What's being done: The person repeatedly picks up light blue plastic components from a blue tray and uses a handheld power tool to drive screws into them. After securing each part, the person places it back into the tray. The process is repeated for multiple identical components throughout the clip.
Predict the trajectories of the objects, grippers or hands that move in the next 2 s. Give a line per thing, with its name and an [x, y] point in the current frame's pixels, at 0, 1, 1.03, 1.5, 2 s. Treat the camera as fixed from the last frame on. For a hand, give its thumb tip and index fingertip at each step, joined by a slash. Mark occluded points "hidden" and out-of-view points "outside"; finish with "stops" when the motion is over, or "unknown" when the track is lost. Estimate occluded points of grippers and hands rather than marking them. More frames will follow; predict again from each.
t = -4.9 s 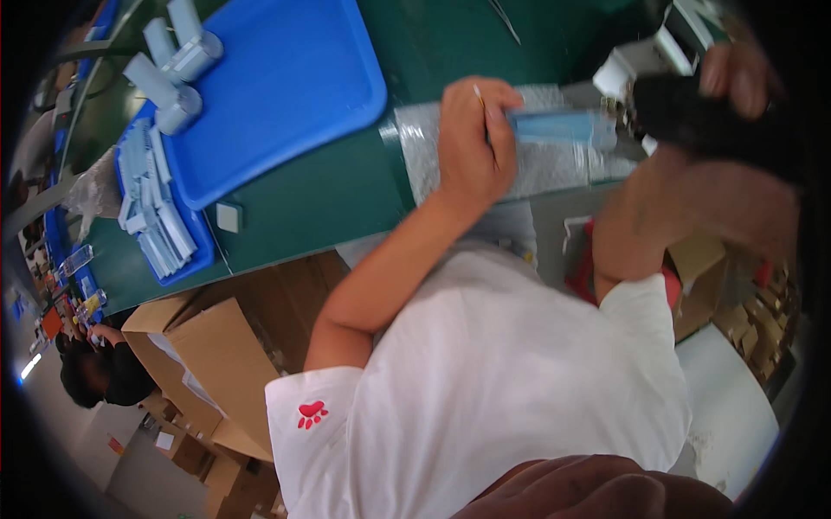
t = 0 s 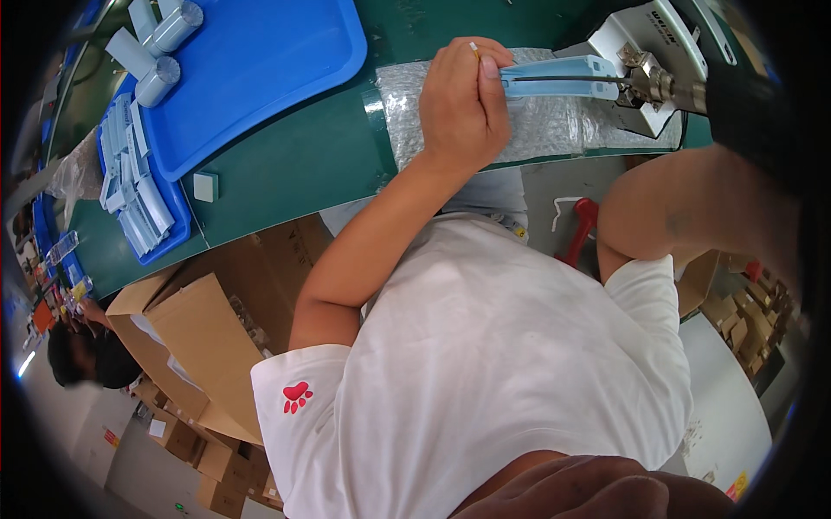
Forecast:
black electric screwdriver: [747, 110] [709, 104] [708, 104] [757, 94] hidden
left hand: [489, 60]/[500, 65] [489, 61]/[504, 66] [489, 60]/[504, 66] [489, 50]/[503, 57] outside

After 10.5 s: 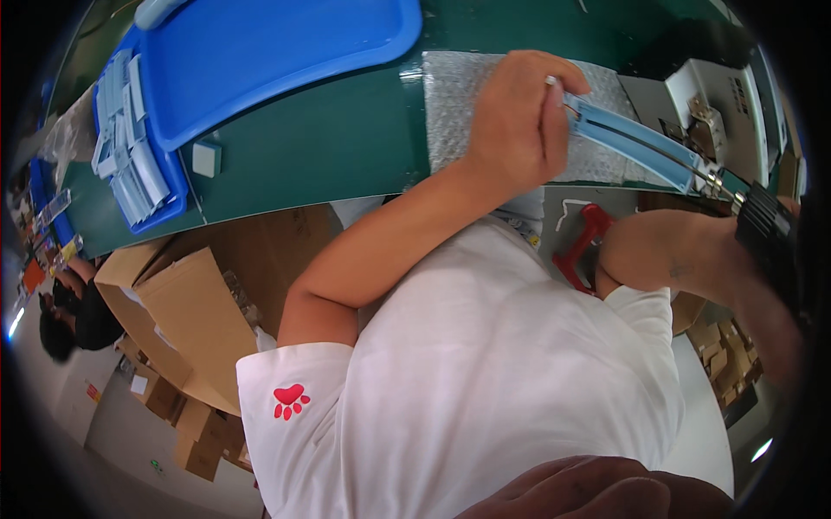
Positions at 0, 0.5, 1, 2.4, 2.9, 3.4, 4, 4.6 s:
black electric screwdriver: hidden [774, 237] hidden hidden hidden [794, 194] stops
light blue plastic housing with handle: hidden hidden hidden [638, 92] [665, 134] [640, 125] [639, 116] [634, 107]

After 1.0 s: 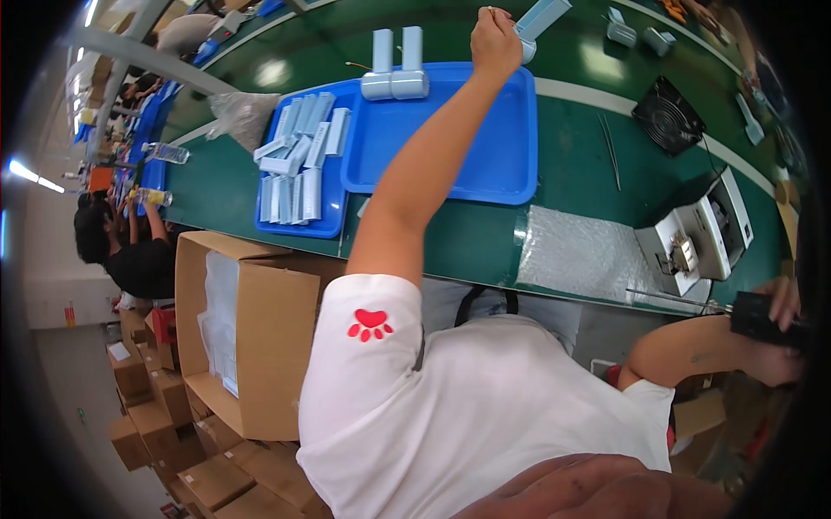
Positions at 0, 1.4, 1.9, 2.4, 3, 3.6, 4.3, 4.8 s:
black electric screwdriver: hidden hidden [736, 266] [704, 240] [704, 240] [706, 243] [699, 256] [710, 274]
light blue plastic housing with handle: [412, 73] [626, 227] [628, 238] [616, 235] [615, 230] [614, 227] [613, 237] [626, 244]
left hand: [506, 13]/[504, 18] [608, 237]/[599, 229] [609, 216]/[619, 204] [597, 220]/[608, 205] [597, 220]/[611, 204] [597, 220]/[614, 208] [598, 224]/[613, 216] [591, 216]/[603, 210]

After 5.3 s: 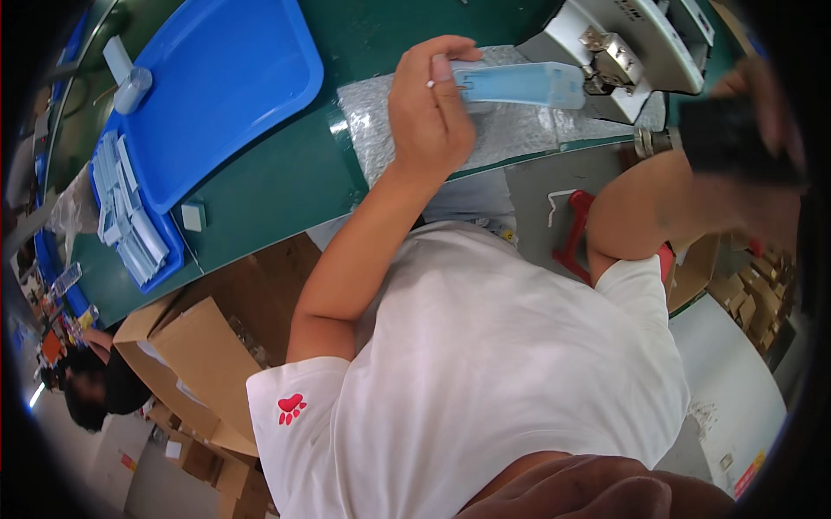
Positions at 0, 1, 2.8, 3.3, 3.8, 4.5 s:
black electric screwdriver: [730, 138] [683, 80] [711, 66] [683, 53] [773, 136] hidden
light blue plastic housing with handle: [496, 84] [505, 85] [513, 75] [512, 75] [515, 87] outside
left hand: [439, 59]/[459, 44] [447, 57]/[467, 48] [453, 54]/[473, 49] [452, 53]/[474, 48] [463, 61]/[480, 57] outside

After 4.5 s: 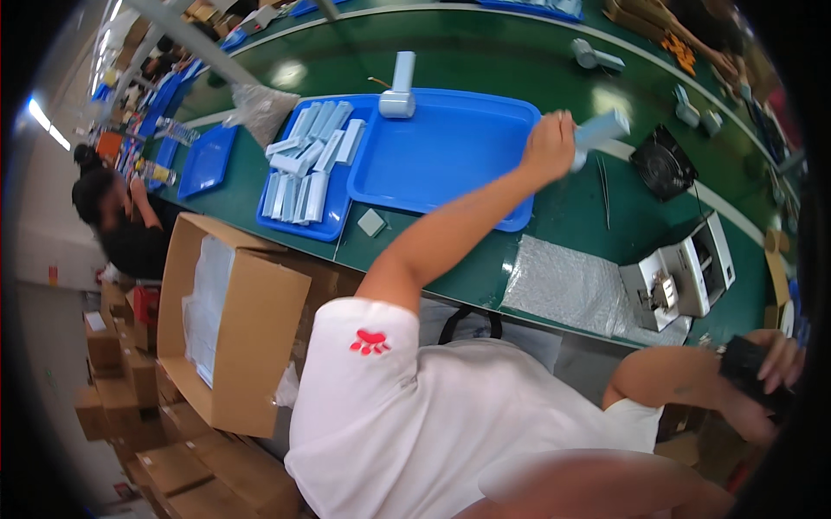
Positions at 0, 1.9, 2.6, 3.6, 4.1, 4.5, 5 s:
black electric screwdriver: [753, 370] [711, 298] [687, 287] hidden hidden [698, 303] [687, 301]
light blue plastic housing with handle: [399, 93] [593, 275] [604, 291] [596, 263] [593, 280] [596, 285] [601, 288]
left hand: [565, 117]/[567, 131] [581, 253]/[580, 258] [583, 256]/[591, 253] [575, 243]/[589, 239] [578, 249]/[591, 249] [579, 253]/[591, 251] [580, 255]/[591, 253]

